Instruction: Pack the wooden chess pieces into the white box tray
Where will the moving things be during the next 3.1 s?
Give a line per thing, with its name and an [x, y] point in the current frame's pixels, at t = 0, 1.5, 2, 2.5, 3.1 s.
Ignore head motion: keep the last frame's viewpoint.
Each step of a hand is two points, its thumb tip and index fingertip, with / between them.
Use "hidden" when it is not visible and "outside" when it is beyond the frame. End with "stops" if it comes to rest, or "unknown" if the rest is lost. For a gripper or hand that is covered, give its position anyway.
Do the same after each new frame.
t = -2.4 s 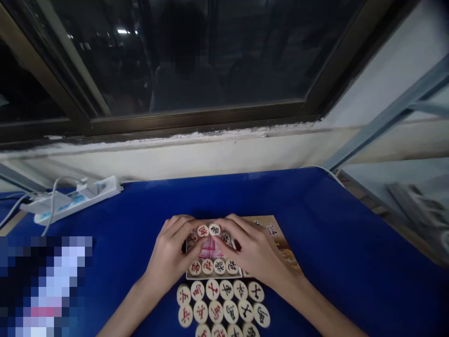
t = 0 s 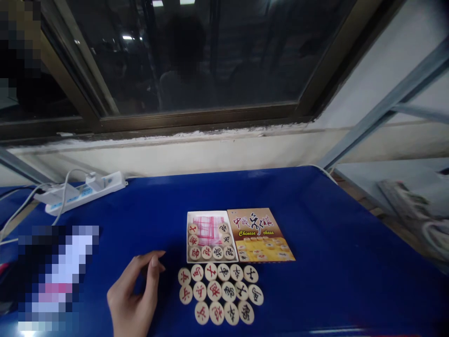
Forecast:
left hand: [156, 260]/[160, 258] [156, 259]/[160, 258] [157, 258]/[161, 257] [157, 259]/[160, 258] [191, 228]/[194, 229]

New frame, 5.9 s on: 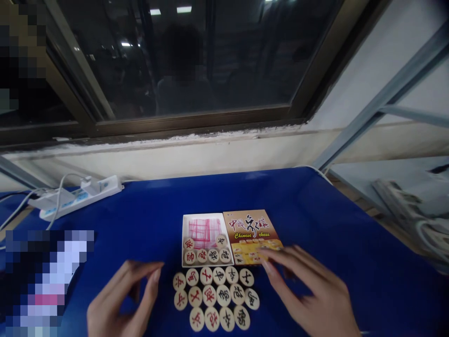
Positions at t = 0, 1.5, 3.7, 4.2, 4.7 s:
wooden chess piece with red elephant character: [189, 244] [194, 229] [179, 302] stops
wooden chess piece with black soldier character: [222, 242] [214, 233] [254, 300] stops
left hand: [162, 267]/[166, 262] [191, 230]/[195, 225] unknown
right hand: [267, 263]/[252, 253] [218, 234]/[212, 232] unknown

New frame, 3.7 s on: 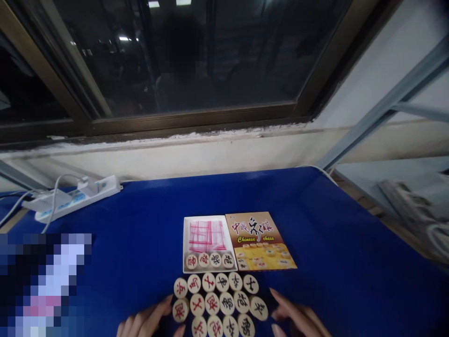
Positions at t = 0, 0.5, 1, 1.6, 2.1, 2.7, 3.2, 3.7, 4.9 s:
wooden chess piece with red cannon character: [203, 260] [203, 260] [202, 256] [202, 247] [202, 247] [202, 248] [202, 250] [201, 248] [194, 292]
wooden chess piece with black general character: [215, 260] [215, 260] [214, 252] [213, 247] [212, 233] [213, 233] [213, 233] [213, 229] [238, 300]

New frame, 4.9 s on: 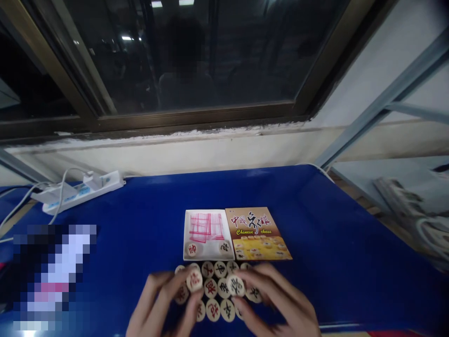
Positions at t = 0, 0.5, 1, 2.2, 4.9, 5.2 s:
wooden chess piece with red cannon character: [194, 279] [203, 292] [213, 308] stops
wooden chess piece with black general character: [236, 286] [232, 297] [228, 309] stops
wooden chess piece with red character: [192, 249] [192, 249] [192, 249] [197, 234] [199, 313] [199, 313]
wooden chess piece with black cannon character: [224, 247] [224, 247] [224, 247] [223, 240] [243, 309] [243, 309]

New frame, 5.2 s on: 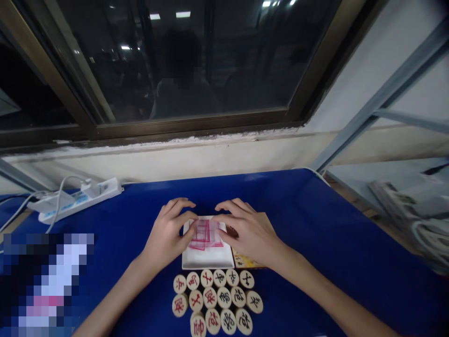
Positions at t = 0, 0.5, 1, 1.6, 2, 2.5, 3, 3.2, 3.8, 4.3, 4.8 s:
folded white chessboard sheet with red lines: [206, 234] [205, 234] [207, 237] [207, 231] [203, 228] [207, 224] [208, 229] [208, 230] [207, 230] [206, 239] [207, 225]
left hand: [193, 221]/[199, 221] [193, 224]/[198, 224] [193, 224]/[198, 224] [193, 219]/[190, 233] [194, 223]/[191, 237] [192, 220]/[188, 237] [191, 222]/[186, 244] [192, 223]/[186, 245] [191, 229]/[187, 245] [190, 233]/[184, 251] [186, 226]/[195, 232]
right hand: [220, 227]/[214, 224] [217, 227]/[210, 222] [217, 227]/[215, 229] [220, 221]/[218, 205] [217, 220]/[220, 227] [223, 218]/[224, 225] [223, 218]/[231, 233] [223, 221]/[233, 233] [221, 227]/[228, 235] [223, 233]/[232, 244] [230, 228]/[222, 229]

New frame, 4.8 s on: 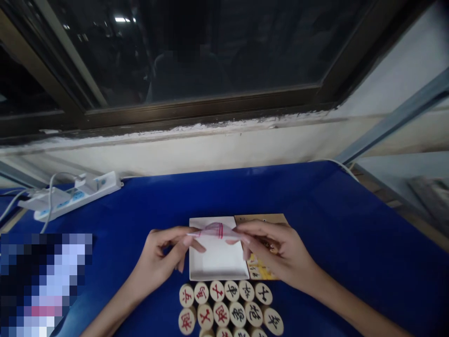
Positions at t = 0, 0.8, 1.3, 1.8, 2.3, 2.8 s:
folded white chessboard sheet with red lines: [216, 232] [217, 237] [219, 237] [215, 239] stops
left hand: [191, 235]/[202, 240] [194, 237]/[190, 203] [192, 232]/[204, 237] [191, 234]/[202, 228] [191, 240]/[202, 229] [180, 234]/[176, 265]
right hand: [244, 239]/[234, 239] [233, 242]/[238, 250] [243, 233]/[230, 237] [239, 239]/[229, 240] [239, 234]/[227, 227] [252, 221]/[263, 247]

